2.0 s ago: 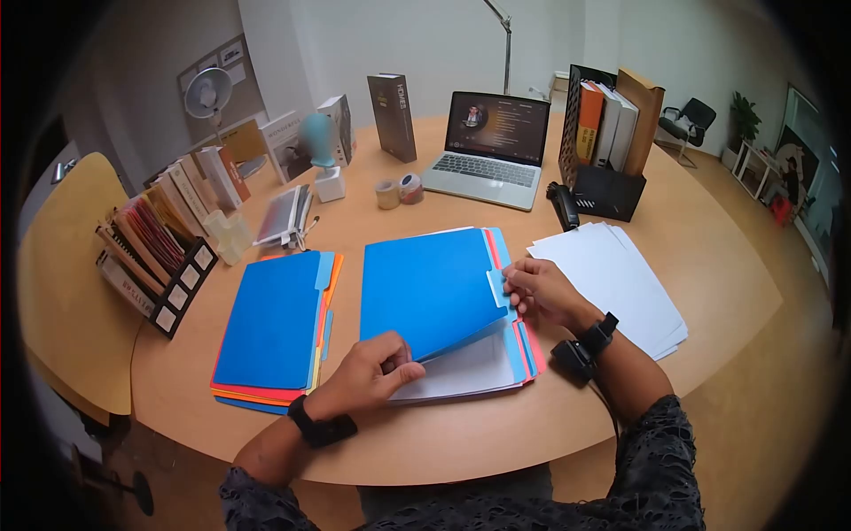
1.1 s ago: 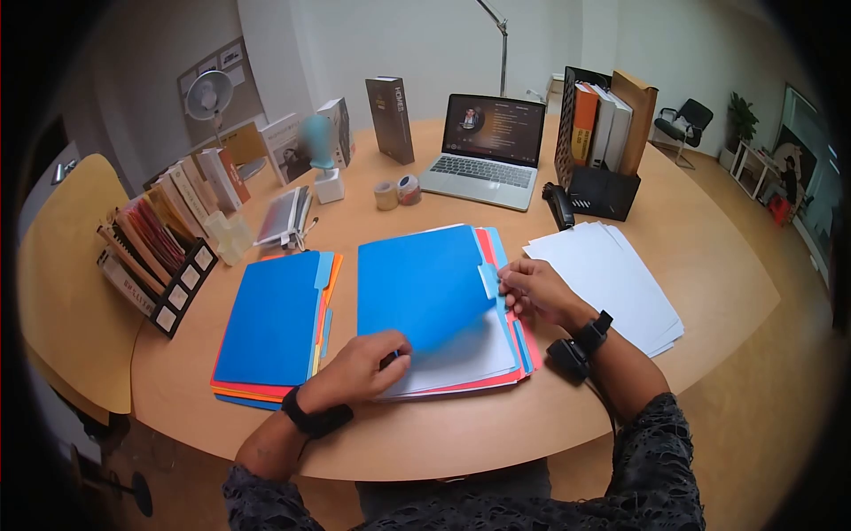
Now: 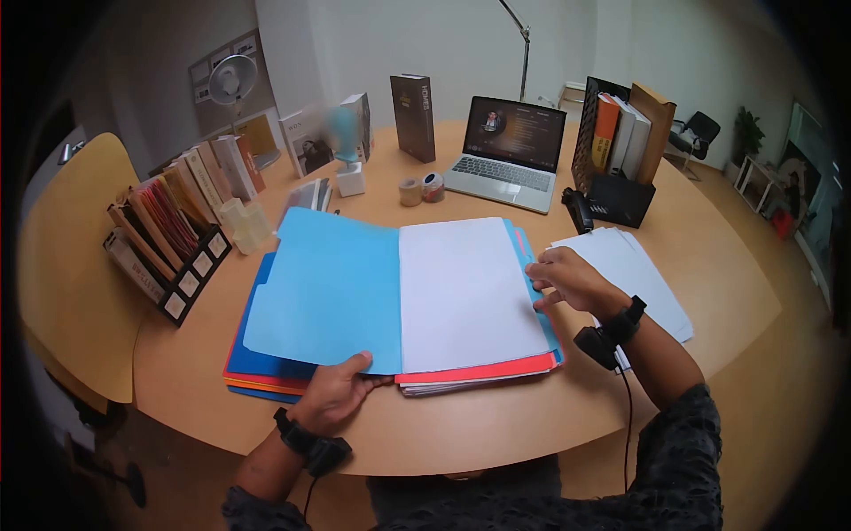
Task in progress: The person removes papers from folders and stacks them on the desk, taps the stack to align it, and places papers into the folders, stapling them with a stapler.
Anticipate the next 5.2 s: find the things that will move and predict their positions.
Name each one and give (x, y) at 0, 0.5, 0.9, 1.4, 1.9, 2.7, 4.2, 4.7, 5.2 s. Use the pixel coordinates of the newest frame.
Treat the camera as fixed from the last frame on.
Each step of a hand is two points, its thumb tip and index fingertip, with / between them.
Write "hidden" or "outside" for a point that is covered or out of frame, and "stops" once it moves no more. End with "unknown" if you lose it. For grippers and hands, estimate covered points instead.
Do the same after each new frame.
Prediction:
blue folder: (372, 297) (369, 294) (355, 292) (392, 299) (404, 298) (384, 291) (299, 309) (306, 315) (306, 315)
white paper sheets: (465, 295) (451, 293) (440, 292) (493, 260) (629, 287) (644, 283) stops
red folder with label: (499, 369) (499, 369) (499, 369) (499, 369) (499, 369) (499, 369) (499, 369) (499, 369) (487, 302)
left hand: (371, 350)/(377, 334) (391, 362)/(397, 377) (392, 358)/(397, 369) (385, 353)/(393, 358) (384, 354)/(389, 353) (362, 341)/(366, 317) (245, 385)/(249, 345) (290, 339)/(285, 291) (453, 397)/(434, 325)
right hand: (527, 270)/(532, 275) (515, 260)/(522, 268) (505, 271)/(512, 281) (541, 268)/(534, 261) (681, 283)/(672, 276) (623, 243)/(621, 229) (554, 272)/(547, 268) (555, 254)/(544, 248) (545, 257)/(538, 253)

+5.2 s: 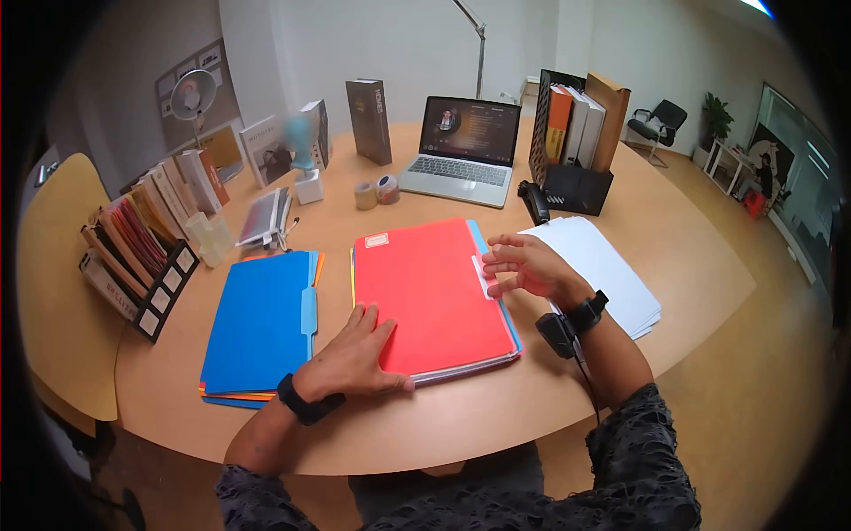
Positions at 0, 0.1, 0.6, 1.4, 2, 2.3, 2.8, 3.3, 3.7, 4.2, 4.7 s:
red folder with label: (428, 297) (430, 294) (439, 292) (440, 295) (435, 285) (380, 265) (334, 283) (332, 291) stops
white paper sheets: hidden hidden hidden hidden (463, 352) (451, 298) (435, 294) (440, 289) (554, 236) (590, 274) (590, 262)
left hand: (410, 393)/(387, 324) (411, 391)/(385, 323) (411, 388)/(388, 317) (420, 383)/(394, 322) (409, 362)/(393, 355) (355, 320)/(348, 330) (340, 345)/(348, 350) (340, 356)/(356, 368) (341, 357)/(355, 373) (341, 358)/(353, 373) (342, 362)/(357, 383)
right hand: (493, 251)/(488, 247) (493, 251)/(487, 247) (490, 257)/(483, 262) (487, 272)/(482, 264) (490, 268)/(486, 260) (491, 270)/(489, 262) (486, 279)/(487, 278) (490, 273)/(488, 270) (605, 218)/(595, 216) (627, 250)/(624, 253) (492, 269)/(496, 273)

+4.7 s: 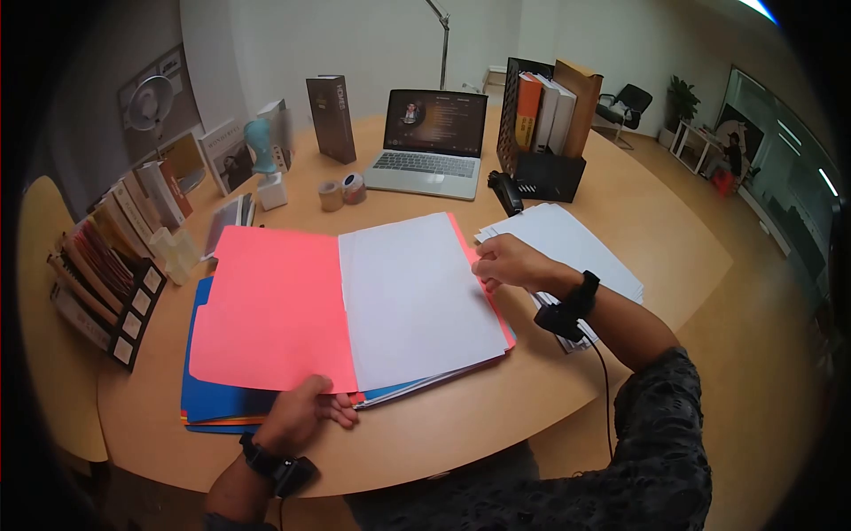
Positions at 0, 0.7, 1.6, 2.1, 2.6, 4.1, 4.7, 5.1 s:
red folder with label: (308, 311) (289, 312) (285, 319) (331, 315) (398, 312) (229, 376) stops
white paper sheets: (416, 300) (396, 306) (389, 285) (574, 252) (596, 262) stops
blue folder: hidden hidden hidden (496, 322) (496, 322) (416, 304) (417, 293) (346, 284)
left hand: (324, 378)/(342, 398) (331, 381)/(347, 403) (331, 374)/(345, 393) (315, 365)/(325, 370) (323, 379)/(324, 333) (337, 377)/(320, 328) (397, 404)/(358, 329) (339, 367)/(341, 334)
right hand: (471, 266)/(475, 269) (443, 279)/(464, 278) (443, 275)/(438, 268) (615, 241)/(611, 240) (578, 217)/(579, 211) (477, 240)/(469, 236) (458, 220)/(442, 231) (444, 230)/(432, 227)

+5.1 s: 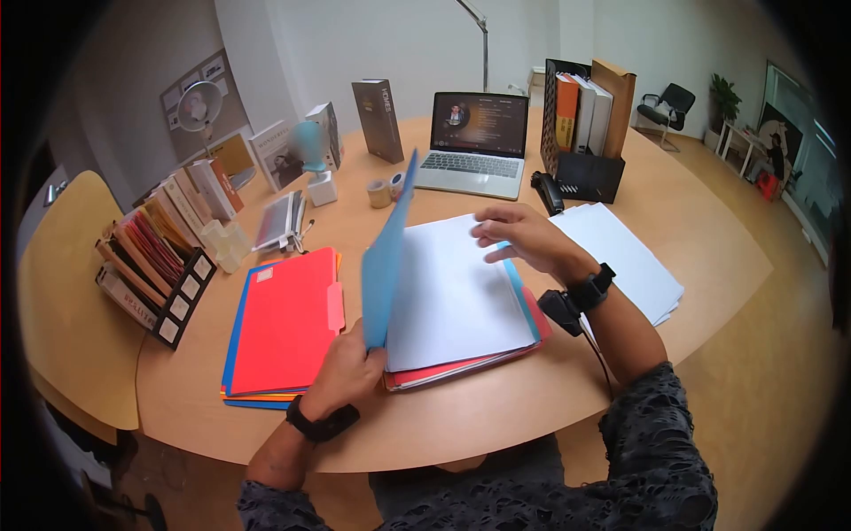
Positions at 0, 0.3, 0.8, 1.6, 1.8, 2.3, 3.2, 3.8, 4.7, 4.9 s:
blue folder: (388, 272) (354, 271) (351, 281) (385, 284) (389, 283) (387, 279) (290, 323) (303, 314) stops
white paper sheets: (459, 295) (452, 291) (454, 285) (605, 261) (606, 270) (617, 258) stops
red folder: (465, 364) (465, 364) (465, 364) (465, 364) (465, 364) (465, 364) (465, 364) (465, 364) (450, 257) (396, 267)
left hand: (376, 349)/(382, 319) (367, 343)/(377, 333) (373, 343)/(384, 339) (359, 335)/(365, 328) (358, 333)/(363, 327) (346, 335)/(352, 314) (257, 398)/(258, 365) (322, 374)/(314, 337) (412, 351)/(399, 304) (390, 345)/(392, 322)
right hand: (481, 225)/(471, 222) (502, 239)/(502, 241) (486, 261)/(486, 260) (645, 243)/(635, 239) (643, 247)/(635, 241) (658, 196)/(655, 191) (504, 224)/(499, 221) (509, 224)/(502, 225) (490, 225)/(467, 221) (496, 232)/(491, 229)

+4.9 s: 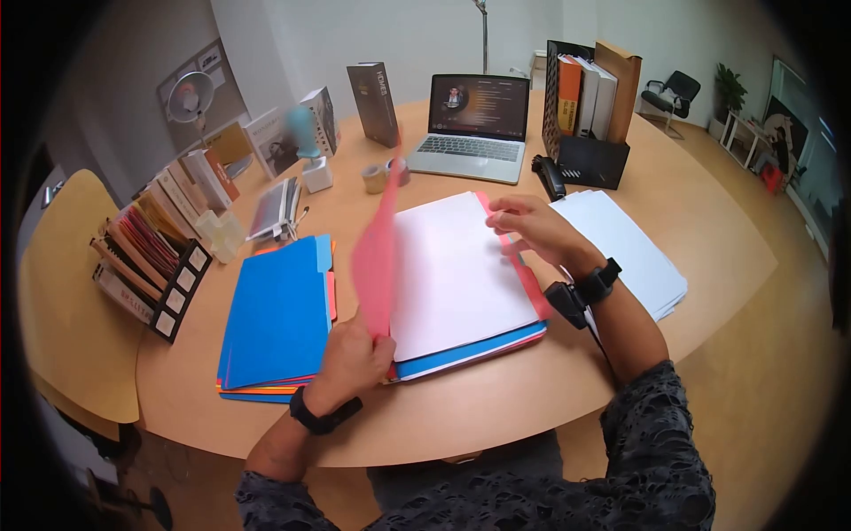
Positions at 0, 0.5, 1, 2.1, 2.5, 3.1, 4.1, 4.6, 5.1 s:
red folder: (382, 259) (346, 256) (344, 254) (370, 266) (272, 288) (282, 313) stops
white paper sheets: (459, 276) (447, 274) (452, 266) (635, 250) stops
blue folder: (465, 353) (465, 353) (465, 353) (465, 353) (465, 353) (465, 353) (454, 275) (440, 257) (448, 269)
left hand: (381, 338)/(383, 313) (372, 330)/(377, 321) (365, 330)/(369, 326) (346, 314)/(353, 313) (221, 350)/(231, 344) (310, 368)/(296, 317) (443, 361)/(415, 310) (415, 338)/(406, 334) (417, 341)/(411, 330)
right hand: (493, 218)/(488, 215) (494, 225)/(495, 229) (496, 251)/(498, 249) (649, 201)/(651, 204) (532, 177)/(527, 174) (518, 199)/(511, 201) (501, 231)/(496, 233) (501, 229)/(499, 233) (503, 237)/(500, 226)

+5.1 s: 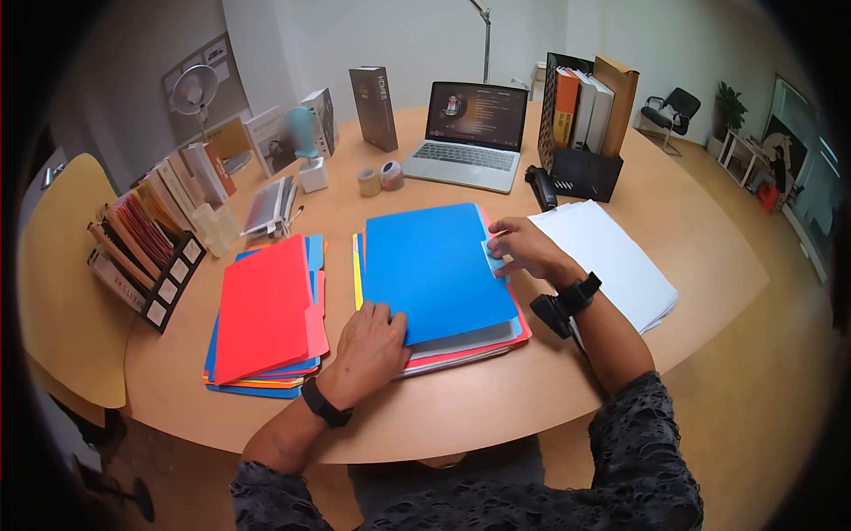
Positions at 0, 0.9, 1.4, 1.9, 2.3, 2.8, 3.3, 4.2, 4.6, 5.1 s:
blue folder: (433, 272) (336, 266) (362, 281) (362, 278) (415, 274) (415, 265) (299, 252) (269, 309) stops
white paper sheets: (465, 341) (433, 283) (525, 214) (602, 260) (613, 268) stops
red folder with label: hidden (418, 361) (418, 361) (418, 361) (418, 361) (418, 361) (418, 361) (452, 285) (455, 280) (437, 259)
left hand: (401, 341)/(397, 330) (351, 328)/(359, 318) (328, 320)/(331, 319) (323, 311)/(323, 303) (365, 335)/(362, 289) (333, 323)/(346, 308) (224, 313)/(228, 299) (450, 368)/(428, 297) (450, 367)/(425, 301) (399, 331)/(418, 296)
right hand: (491, 244)/(489, 233) (483, 248)/(494, 243) (591, 186)/(580, 177) (648, 238)/(638, 234) (623, 189)/(619, 185) (511, 228)/(506, 229) (512, 239)/(507, 241) (510, 243)/(505, 240) stops

